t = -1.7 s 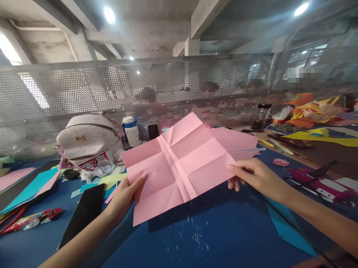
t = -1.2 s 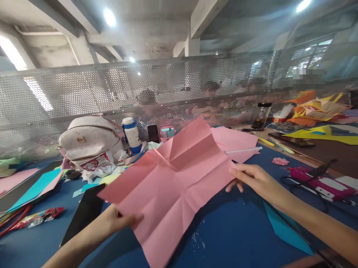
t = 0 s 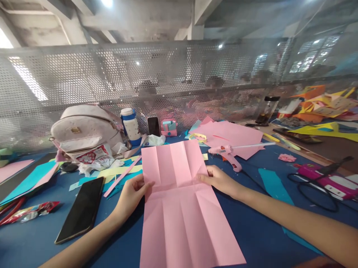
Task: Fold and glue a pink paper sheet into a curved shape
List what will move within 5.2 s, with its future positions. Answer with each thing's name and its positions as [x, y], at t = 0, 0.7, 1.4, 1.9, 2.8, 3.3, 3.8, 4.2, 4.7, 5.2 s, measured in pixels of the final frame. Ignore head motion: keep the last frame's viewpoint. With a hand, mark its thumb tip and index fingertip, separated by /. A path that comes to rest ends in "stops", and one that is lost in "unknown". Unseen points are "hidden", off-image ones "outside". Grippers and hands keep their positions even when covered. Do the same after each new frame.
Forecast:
creased pink paper sheet: [179, 197] [179, 197] [178, 200] [178, 197] [189, 227] [178, 195] [177, 196] [177, 200] stops
left hand: [155, 181]/[156, 183] [155, 183]/[154, 181] [155, 181]/[153, 183] [155, 181]/[155, 175] [164, 176]/[170, 173] [142, 165]/[136, 153] [155, 184]/[152, 185] [156, 185]/[150, 189] [159, 190]/[157, 188] [159, 189]/[162, 185]
right hand: [194, 175]/[205, 179] [196, 170]/[204, 178] [193, 183]/[200, 186] [195, 180]/[205, 185] [179, 178]/[173, 168] [190, 164]/[194, 167] [188, 170]/[199, 176] [187, 172]/[198, 177] [186, 173]/[195, 181] [186, 175]/[193, 182]

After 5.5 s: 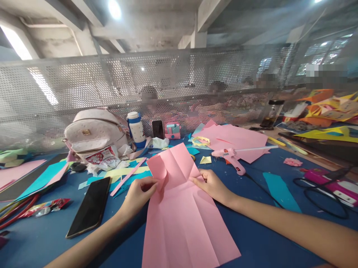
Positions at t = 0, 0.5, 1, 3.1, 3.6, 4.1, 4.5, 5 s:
creased pink paper sheet: [180, 203] [176, 207] [179, 216] [166, 233] [168, 234] [166, 235] [174, 228] [175, 229]
right hand: [189, 177]/[197, 185] [186, 185]/[192, 190] [169, 160]/[163, 144] [190, 189]/[190, 189] [190, 191]/[187, 191] [190, 189]/[188, 190] [192, 176]/[189, 177] [196, 176]/[190, 178]

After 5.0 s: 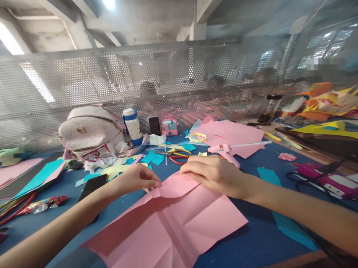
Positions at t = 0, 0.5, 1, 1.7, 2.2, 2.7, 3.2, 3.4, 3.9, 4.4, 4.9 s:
creased pink paper sheet: [167, 223] [180, 224] [177, 224] [161, 228] [162, 227] [187, 221] [203, 222] [209, 227] [208, 229] [176, 208] [139, 147]
left hand: [161, 185]/[161, 187] [165, 197]/[163, 199] [164, 195]/[161, 201] [167, 190]/[164, 195] [166, 192]/[169, 191] [167, 196]/[156, 191] [177, 220]/[176, 220] [175, 217]/[169, 222] [170, 214]/[168, 215] [157, 183]/[156, 172] [140, 160]/[143, 158]
right hand: [188, 172]/[182, 175] [186, 169]/[180, 173] [185, 169]/[180, 174] [181, 175]/[177, 178] [182, 177]/[175, 171] [181, 158]/[174, 157] [176, 209]/[176, 207] [180, 211]/[180, 211] [180, 199]/[178, 200] [198, 171]/[194, 154] [196, 164]/[195, 148]

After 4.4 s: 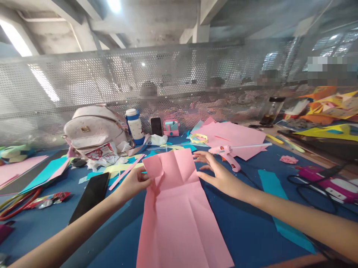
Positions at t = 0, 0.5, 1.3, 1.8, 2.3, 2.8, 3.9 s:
creased pink paper sheet: [176, 207] [141, 146] [160, 150] [164, 180] [168, 181] stops
left hand: [158, 181]/[157, 171] [142, 159]/[144, 157] [175, 165]/[171, 162] [211, 260]/[215, 262] [190, 225]/[192, 216] [183, 228]/[188, 220] [180, 228]/[189, 219]
right hand: [198, 171]/[194, 155] [197, 164]/[195, 148] [170, 161]/[174, 150] [183, 184]/[173, 172] [190, 192]/[198, 186] [194, 211]/[187, 209] [196, 188]/[193, 193]

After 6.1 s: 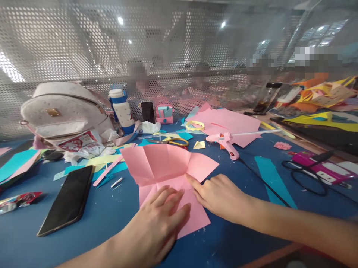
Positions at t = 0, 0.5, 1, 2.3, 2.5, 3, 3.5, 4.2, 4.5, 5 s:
left hand: [175, 226]/[190, 208] [173, 226]/[188, 210] [171, 211]/[183, 206] [178, 208]/[187, 198] [179, 205]/[191, 192] [175, 207]/[193, 187] stops
right hand: [201, 191]/[189, 176] [197, 197]/[188, 185] [195, 205]/[180, 193] [209, 184]/[204, 188] [210, 194]/[198, 189] [204, 192]/[194, 189] [203, 187]/[194, 189] [210, 199]/[197, 196] [203, 188]/[196, 189] [207, 198]/[197, 193]

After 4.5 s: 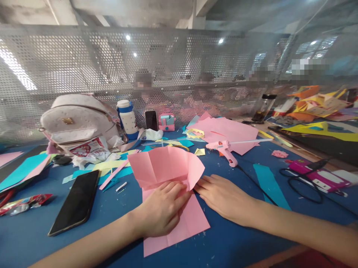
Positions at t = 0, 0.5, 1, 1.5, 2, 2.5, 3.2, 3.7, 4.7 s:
creased pink paper sheet: [167, 176] [167, 176] [168, 179] [174, 175] [165, 153] [171, 152] [167, 199] [166, 202] [171, 208]
left hand: [178, 212]/[193, 193] [178, 211]/[194, 192] [203, 250]/[194, 202] [190, 230]/[198, 213] outside/[187, 257] [146, 152]/[158, 152] [159, 162]/[159, 162] [159, 165]/[160, 165] [164, 170]/[165, 171]
right hand: [202, 193]/[196, 194] [207, 203]/[197, 198] [206, 159]/[196, 155] [157, 145]/[153, 141] [175, 122]/[179, 127] [204, 136]/[199, 135] [193, 176]/[190, 177] [190, 180]/[188, 179] [184, 190]/[191, 192]

